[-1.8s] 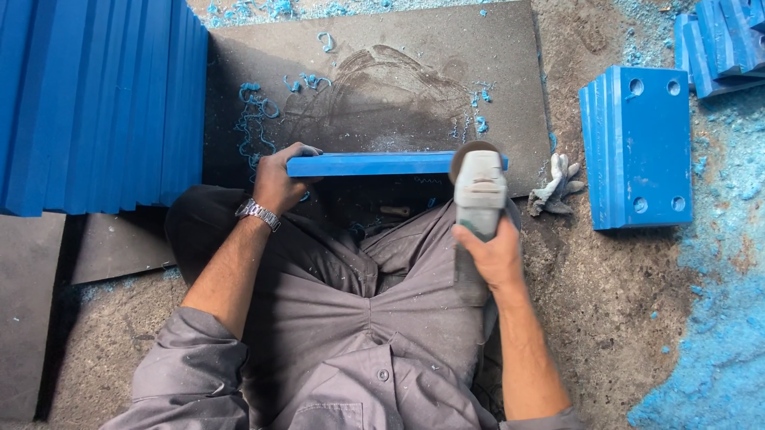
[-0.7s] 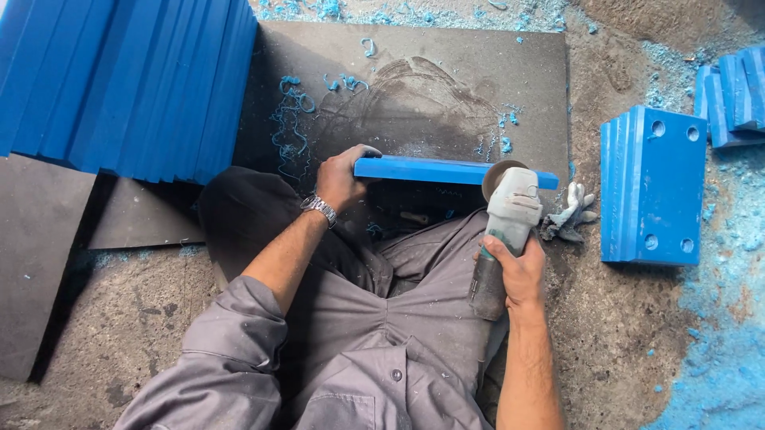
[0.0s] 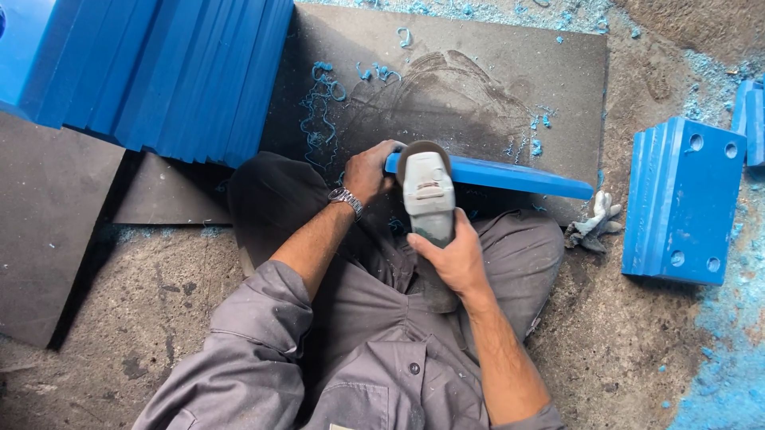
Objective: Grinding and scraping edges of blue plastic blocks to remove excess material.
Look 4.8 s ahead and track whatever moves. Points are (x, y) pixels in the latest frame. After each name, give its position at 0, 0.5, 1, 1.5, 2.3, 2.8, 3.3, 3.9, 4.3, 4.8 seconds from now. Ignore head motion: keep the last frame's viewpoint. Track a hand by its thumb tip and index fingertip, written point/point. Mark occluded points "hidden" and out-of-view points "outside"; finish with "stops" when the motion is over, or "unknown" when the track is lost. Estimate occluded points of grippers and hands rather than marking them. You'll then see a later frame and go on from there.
blue plastic block with four holes: (488, 176) (488, 178) (490, 181) (489, 187) (503, 170) (508, 196) stops
angle grinder: (432, 220) (507, 249) (474, 246) (639, 304) (616, 343) (598, 330) (609, 323) (602, 320) (548, 304) (498, 293)
left hand: (395, 172)/(402, 147) (398, 173)/(406, 150) (396, 174)/(410, 152) (398, 171)/(412, 153) (521, 176)/(554, 150) (486, 188)/(477, 139) (481, 217)/(481, 183) (476, 213)/(481, 179) (475, 212)/(480, 182) (474, 210)/(471, 187)
right hand: (411, 237)/(435, 209) (487, 258)/(497, 239) (455, 251)/(459, 235) (635, 289)/(625, 281) (606, 352)/(600, 319) (571, 340)/(571, 312) (581, 331)/(591, 302) (573, 327)/(583, 299) (512, 320)/(531, 291) (469, 315)/(504, 269)

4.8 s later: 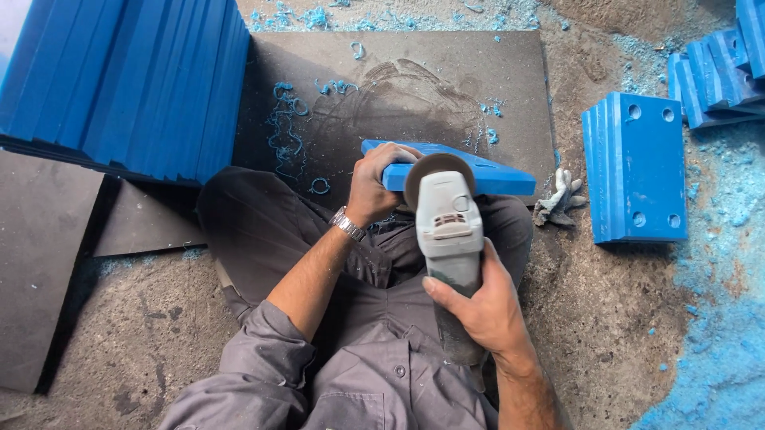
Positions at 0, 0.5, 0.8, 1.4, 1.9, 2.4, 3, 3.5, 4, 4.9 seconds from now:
blue plastic block with four holes: (452, 167) (445, 167) (449, 166) (453, 170) (452, 170) (433, 164) (414, 164) (360, 136) (409, 148) (407, 144)
angle grinder: (451, 253) (483, 259) (450, 259) (430, 275) (622, 294) (561, 303) (562, 291) (556, 303) stops
small deburring scraper: hidden hidden hidden hidden hidden hidden hidden (415, 203) (387, 208) (380, 169)
left hand: (424, 187)/(416, 165) (426, 189)/(418, 164) (427, 190)/(415, 164) (428, 191)/(418, 172) (417, 190)/(417, 175) (369, 159)/(336, 139) (350, 175)/(333, 169) (316, 131)/(271, 112) (352, 158)/(332, 131) (360, 203)/(352, 144)
right hand: (431, 282)/(457, 235) (459, 277)/(480, 247) (424, 292)/(447, 242) (422, 309)/(429, 263) (618, 304)/(606, 280) (528, 323)/(575, 309) (530, 307)/(561, 297) (433, 211)/(439, 202) (402, 217)/(404, 206) (380, 170)/(385, 169)

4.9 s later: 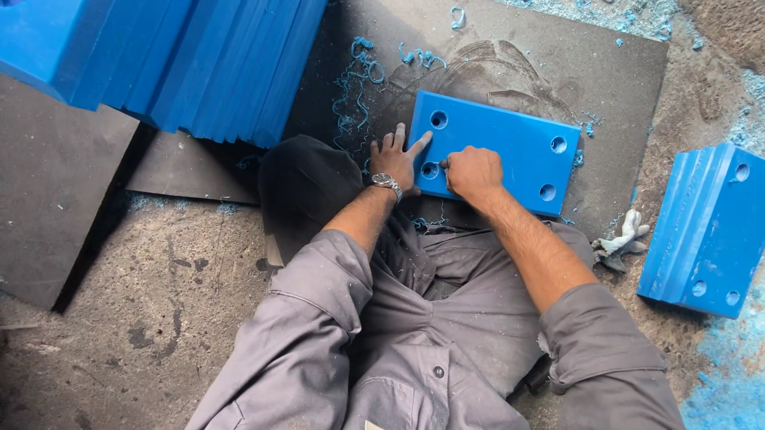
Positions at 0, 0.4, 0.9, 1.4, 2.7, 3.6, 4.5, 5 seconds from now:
small deburring scraper: (447, 165) (432, 179) (451, 178) (443, 112) (450, 132) (557, 142) (562, 145) (564, 146)
left hand: (416, 196)/(430, 132) (419, 201)/(428, 128) (418, 199)/(425, 126) (419, 168)/(422, 145) (419, 174)/(422, 148) (457, 199)/(491, 170) stops
right hand: (451, 171)/(456, 171) (431, 191)/(439, 192) (452, 177)/(470, 172) (440, 119)/(451, 115) (453, 129)/(482, 112) (567, 144)/(566, 139) (544, 161)/(562, 159) (561, 144)/(587, 147)

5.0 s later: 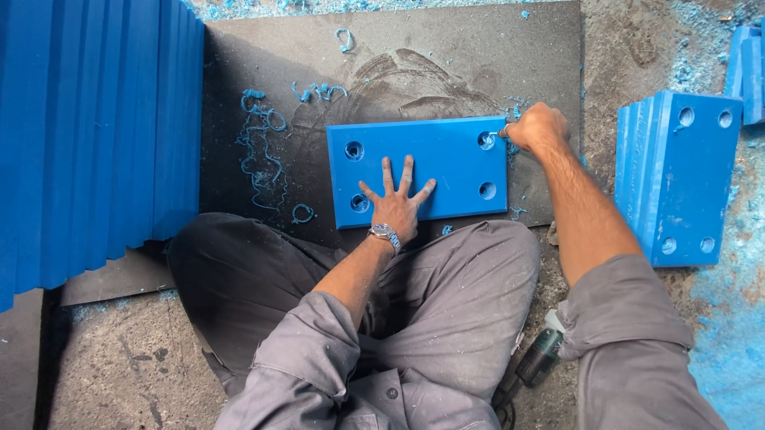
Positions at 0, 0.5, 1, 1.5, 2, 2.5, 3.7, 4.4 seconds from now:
blue plastic block with four holes: (418, 171) (418, 171) (418, 171) (418, 171) (418, 171) (418, 171) (469, 180) (333, 302)
small deburring scraper: (504, 134) (500, 176) (495, 199) (496, 176) (503, 185) (504, 182) (576, 199) (581, 229)
left hand: (407, 215)/(435, 184) (409, 218)/(436, 181) (407, 216)/(435, 182) (405, 212)/(436, 180) (409, 214)/(436, 179) (405, 213)/(434, 179) (363, 186)/(370, 188) outside/(81, 359)
right hand: (500, 134)/(530, 128) (497, 181)/(505, 170) (489, 206)/(503, 210) (496, 176)/(509, 173) (497, 188)/(508, 182) (509, 195)/(523, 202) (546, 225)/(588, 205) (517, 244)/(556, 220)

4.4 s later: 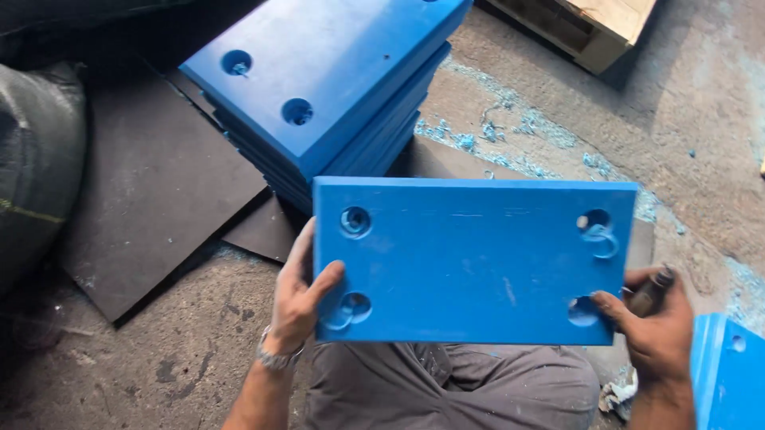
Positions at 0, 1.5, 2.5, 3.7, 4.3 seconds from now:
blue plastic block with four holes: (471, 262) (327, 20) hidden hidden hidden
small deburring scraper: (648, 294) (461, 266) hidden (503, 312) (488, 309)
blue plastic block with four holes: (741, 388) (741, 388) (741, 388) (747, 384) (616, 263)
left hand: (339, 268)/(320, 216) (280, 81)/(195, 73) (495, 308)/(494, 297) (499, 318)/(493, 312) (487, 295)/(483, 288)
right hand: (596, 296)/(628, 286) (449, 267)/(452, 271) (454, 295)/(459, 287) (682, 400)/(727, 406) (631, 337)/(646, 310)

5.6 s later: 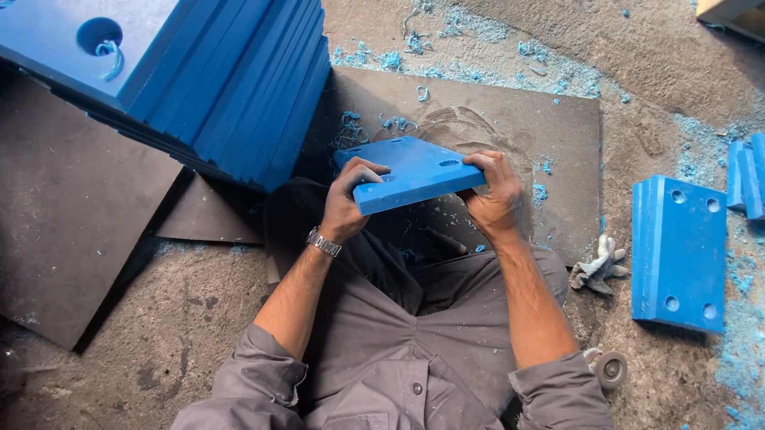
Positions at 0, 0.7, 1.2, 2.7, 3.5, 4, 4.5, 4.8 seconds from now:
angle grinder: (604, 373) (604, 373) (556, 375) (594, 306) (507, 279) (527, 289) (511, 294) (456, 283)
blue plastic block with four holes: (409, 171) (530, 181) (543, 178) (502, 196) (498, 192) (473, 191) stops
left hand: (393, 195)/(381, 186) (448, 191)/(445, 167) (426, 176)/(425, 141) (447, 215)/(457, 193) (447, 215)/(457, 193) (446, 213)/(456, 192) (445, 220)/(456, 195) (448, 225)/(451, 197)
right hand: (447, 184)/(468, 157) (539, 326)/(558, 327) (520, 373)/(554, 397) (558, 332)/(572, 304) (468, 322)/(495, 282) (495, 325)/(514, 292) (488, 328)/(503, 302) (442, 333)/(463, 288)

